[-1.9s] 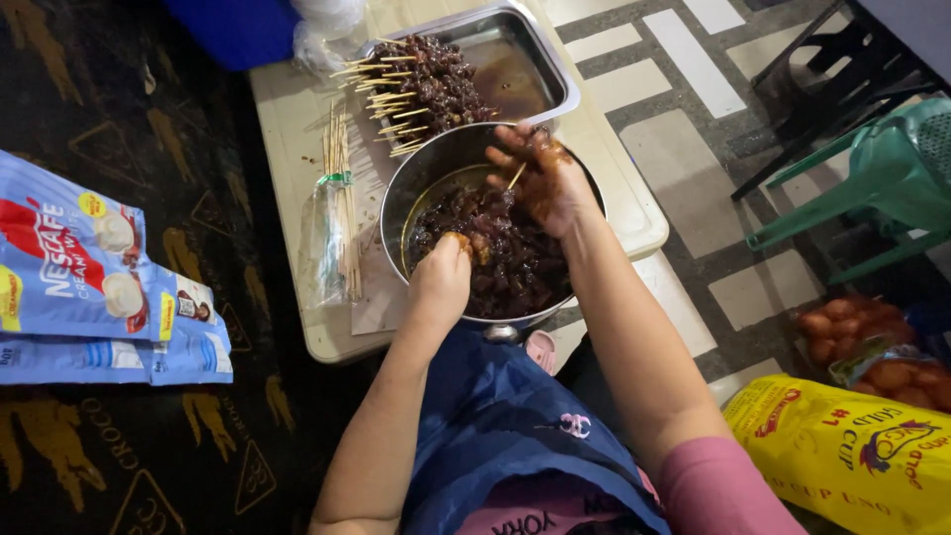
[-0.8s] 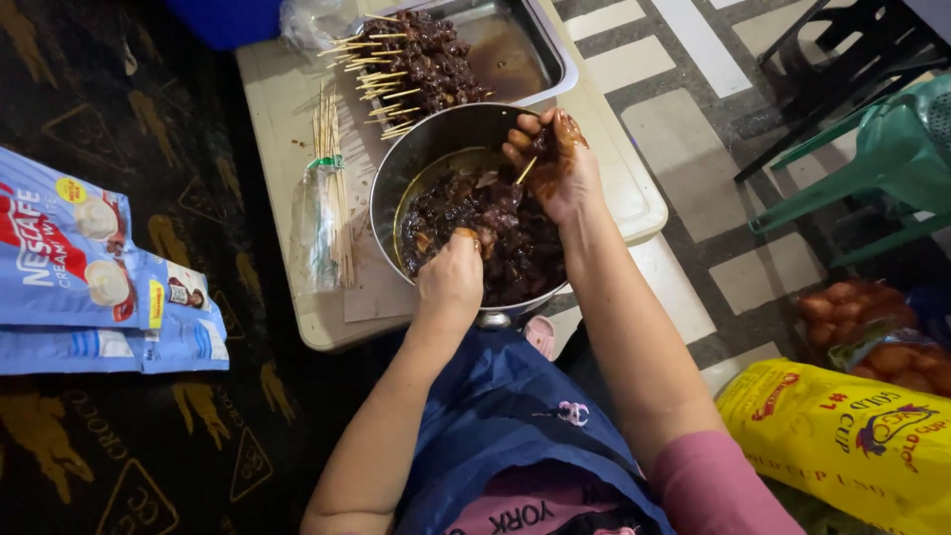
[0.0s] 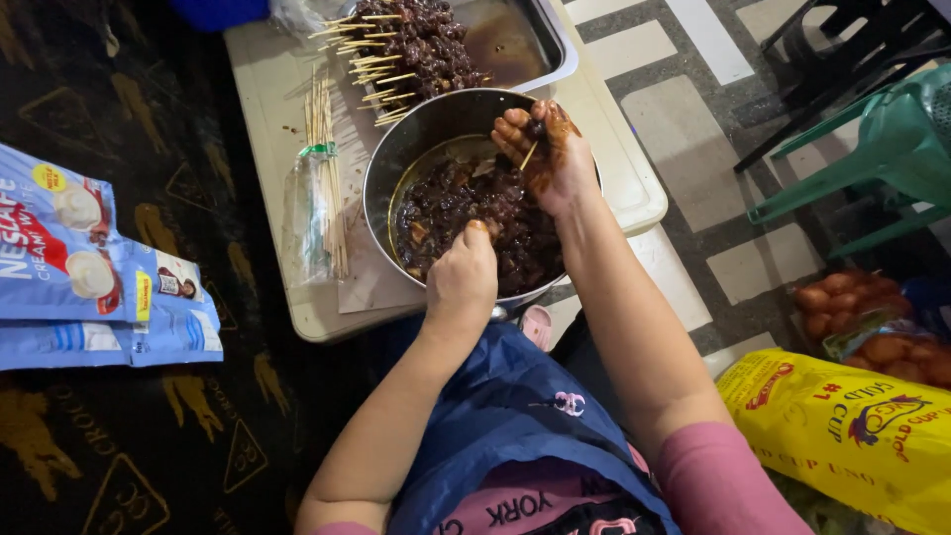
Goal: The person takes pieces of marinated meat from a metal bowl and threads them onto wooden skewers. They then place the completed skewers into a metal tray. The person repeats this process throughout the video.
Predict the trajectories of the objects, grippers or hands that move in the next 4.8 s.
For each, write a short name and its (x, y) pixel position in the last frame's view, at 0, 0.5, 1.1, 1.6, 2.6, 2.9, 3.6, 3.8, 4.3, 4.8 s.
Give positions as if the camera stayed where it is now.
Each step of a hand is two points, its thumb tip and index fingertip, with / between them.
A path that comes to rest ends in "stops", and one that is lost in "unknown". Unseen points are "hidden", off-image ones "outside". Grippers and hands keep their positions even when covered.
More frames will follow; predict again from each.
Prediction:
wooden skewer loaded with meat: (504, 201) (510, 198) (507, 194) (462, 152) (458, 140) (460, 183) (462, 205) (469, 204) (467, 207) (476, 196)
dark marinated meat piece: (536, 131) (533, 129) (521, 155) (473, 116) (468, 108) hidden hidden hidden hidden hidden
dark marinated meat chunk: hidden hidden hidden hidden (516, 151) (520, 122) (532, 119) (527, 122) (524, 122) (518, 130)
left hand: (479, 230)/(480, 246) (490, 238)/(486, 236) (488, 231)/(496, 231) (434, 191)/(439, 184) (428, 193)/(429, 190) (429, 229)/(425, 235) (427, 242)/(420, 253) (432, 243)/(427, 255) (429, 243)/(424, 255) (446, 242)/(440, 251)
right hand: (548, 104)/(537, 115) (543, 96)/(532, 116) (533, 104)/(520, 118) (541, 86)/(513, 86) (491, 140)/(487, 143) (510, 130)/(502, 120) (526, 120)/(518, 122) (517, 123)/(511, 126) (515, 121)/(508, 127) (508, 125)/(503, 130)

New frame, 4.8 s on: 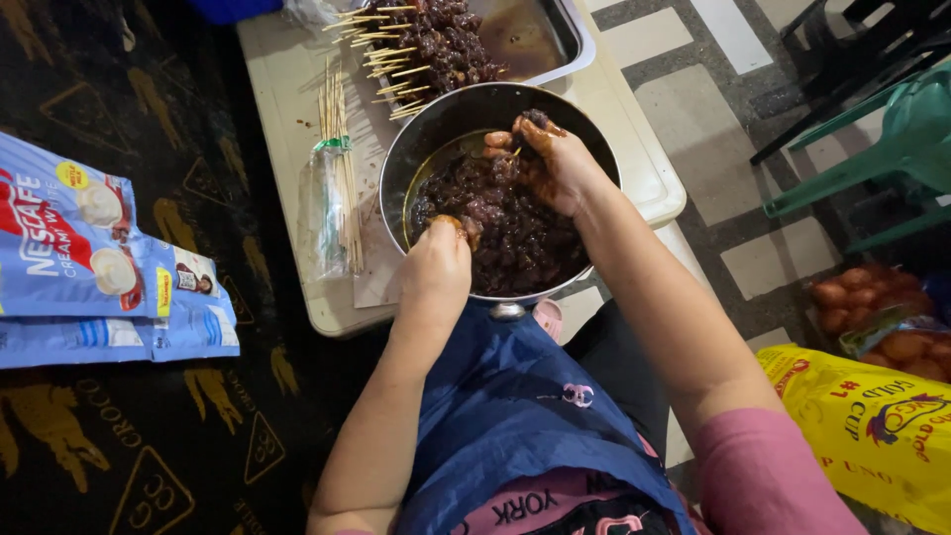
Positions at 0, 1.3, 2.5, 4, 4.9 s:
wooden skewer loaded with meat: (489, 192) (462, 186) (438, 201) (472, 146) (460, 138)
dark marinated meat chunk: (532, 123) (484, 163) (449, 181) (484, 120) (472, 109)
brown marinated meat strip: hidden hidden hidden (514, 130) (529, 112)
left hand: (459, 238)/(453, 247) (418, 228)/(417, 238) (398, 247)/(397, 255) (440, 198)/(440, 193) (432, 193)/(435, 190)
right hand: (522, 119)/(517, 124) (496, 159)/(486, 148) (529, 189)/(533, 180) (489, 146)/(486, 132) (517, 107)/(523, 100)

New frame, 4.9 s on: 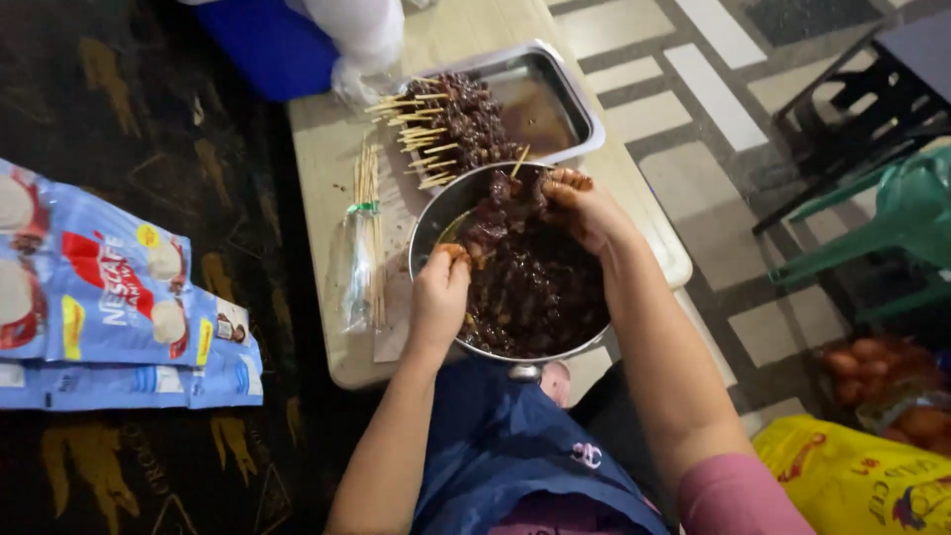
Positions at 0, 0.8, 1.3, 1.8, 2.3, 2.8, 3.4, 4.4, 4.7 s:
wooden skewer loaded with meat: (492, 213) (509, 240) (514, 238) (514, 240) (515, 243) (517, 244) (518, 245) (535, 233) (539, 230)
brown marinated meat strip: (553, 190) (559, 172) (558, 172) (554, 177) (561, 174) (557, 179) (548, 184) (554, 188) (563, 187)
left hand: (463, 261)/(466, 258) (471, 284)/(467, 287) (477, 284)/(473, 288) (480, 283)/(478, 288) (481, 285)/(475, 290) (482, 287)/(475, 293) (490, 286)/(484, 292) (498, 286)/(510, 291) (500, 286)/(507, 294)
right hand: (542, 186)/(547, 180) (555, 164)/(556, 163) (547, 166)/(547, 162) (547, 162)/(547, 165) (552, 162)/(550, 161) (552, 162)/(547, 166) (547, 164)/(547, 169) (553, 170)/(554, 162) (578, 153)/(561, 163)

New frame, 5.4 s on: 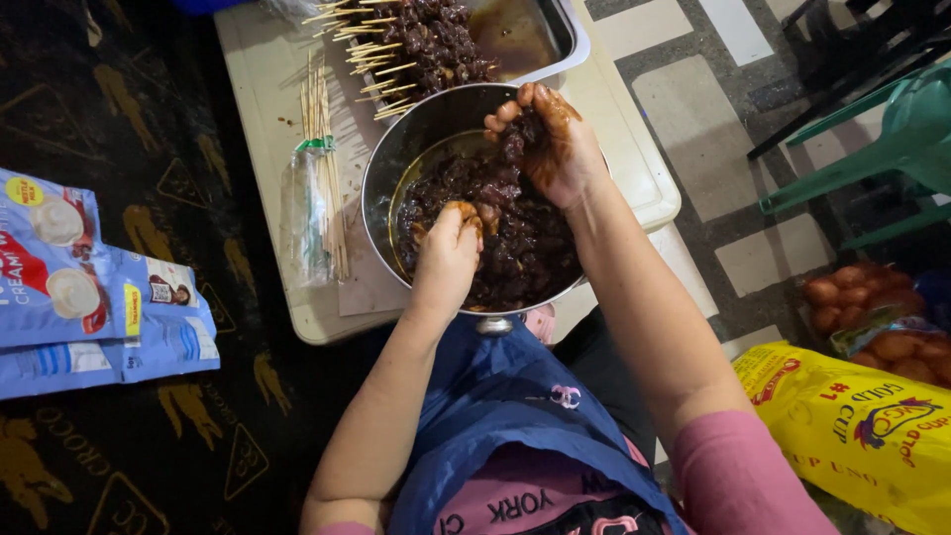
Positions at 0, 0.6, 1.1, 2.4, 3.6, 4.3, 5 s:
wooden skewer loaded with meat: (504, 174) (497, 148) (441, 65) stops
thin wooden skewer: hidden hidden hidden hidden (425, 221) (453, 227) (480, 223)
brown marinated meat strip: (522, 135) (526, 107) (475, 71) hidden hidden hidden hidden
pale fatty meat piece: hidden hidden hidden hidden hidden (517, 134) (526, 113)
left hand: (469, 226)/(476, 234) (453, 196)/(461, 188) (418, 73)/(416, 74) (296, 89)/(299, 100) (417, 214)/(426, 204) (449, 216)/(463, 205) (479, 228)/(483, 215)
right hand: (536, 89)/(524, 102) (563, 67)/(536, 50) (477, 279)/(489, 267) (574, 190)/(574, 190) (524, 237)/(527, 241) (514, 122)/(507, 119) (518, 108)/(507, 120)

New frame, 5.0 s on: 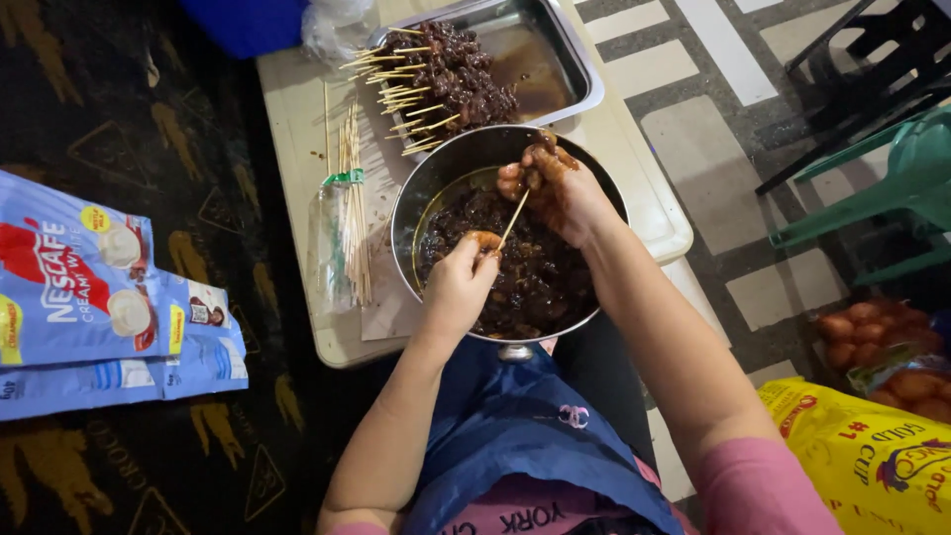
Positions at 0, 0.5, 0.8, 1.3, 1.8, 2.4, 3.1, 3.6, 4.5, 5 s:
thin wooden skewer: (495, 253) (492, 252) (494, 249) (497, 253) (499, 256) (496, 254) (497, 245) (503, 238) (512, 232) (514, 229)
pale fatty meat piece: (539, 153) (525, 161) (524, 165) (528, 164) (532, 164) (521, 178) (518, 180) (523, 175) (536, 178) (533, 180)
left hand: (494, 257)/(498, 246) (491, 251)/(494, 240) (494, 245)/(497, 232) (490, 249)/(507, 239) (496, 251)/(510, 242) (492, 249)/(504, 240) (488, 244)/(499, 235) (502, 226)/(503, 222) (506, 229)/(524, 222) (509, 218)/(513, 214)
right hand: (532, 149)/(523, 160) (514, 163)/(505, 178) (521, 159)/(511, 181) (540, 144)/(495, 149) (544, 142)/(533, 132) (526, 157)/(516, 164) (521, 159)/(510, 170) (531, 152)/(519, 161) (544, 140)/(530, 165) (544, 137)/(531, 163)

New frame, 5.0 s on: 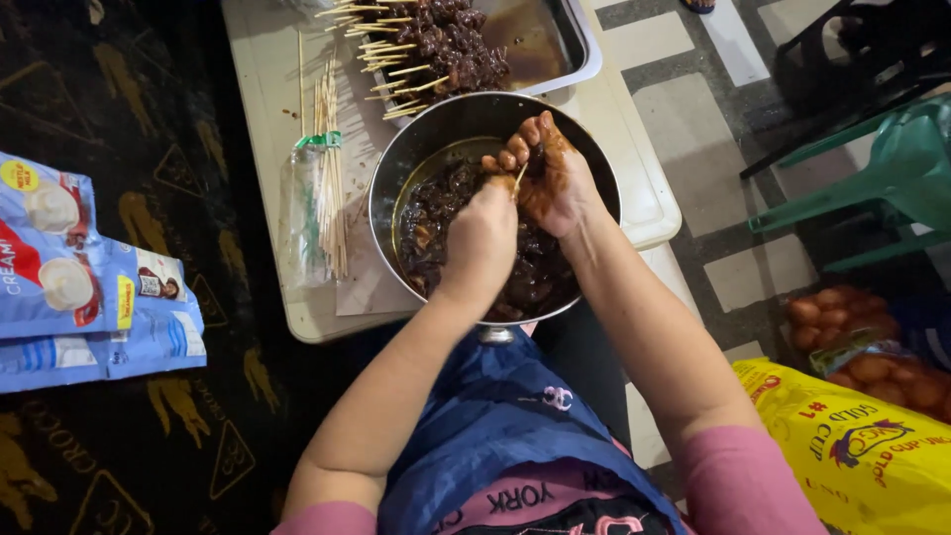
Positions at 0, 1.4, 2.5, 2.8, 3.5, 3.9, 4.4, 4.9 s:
thin wooden skewer: (508, 208) (498, 139) (424, 125) (426, 124) (440, 127) (433, 123) (439, 128) (477, 163)
pale fatty meat piece: (532, 156) (488, 170) (420, 145) (422, 145) (436, 147) (424, 148) (430, 155) (461, 186)
small dark meat piece: hidden hidden hidden hidden hidden hidden (486, 119) (551, 88)
left hand: (504, 196)/(508, 191) (472, 183)/(479, 194) (400, 173)/(417, 176) (405, 174)/(423, 179) (422, 171)/(430, 173) (408, 173)/(419, 178) (409, 179)/(421, 180) (444, 198)/(446, 197)
right hand: (547, 109)/(531, 137) (490, 126)/(484, 159) (522, 196)/(530, 203) (457, 228)/(466, 231) (479, 233)/(486, 222) (467, 219)/(467, 212) (467, 101)/(453, 104) (562, 68)/(562, 68)

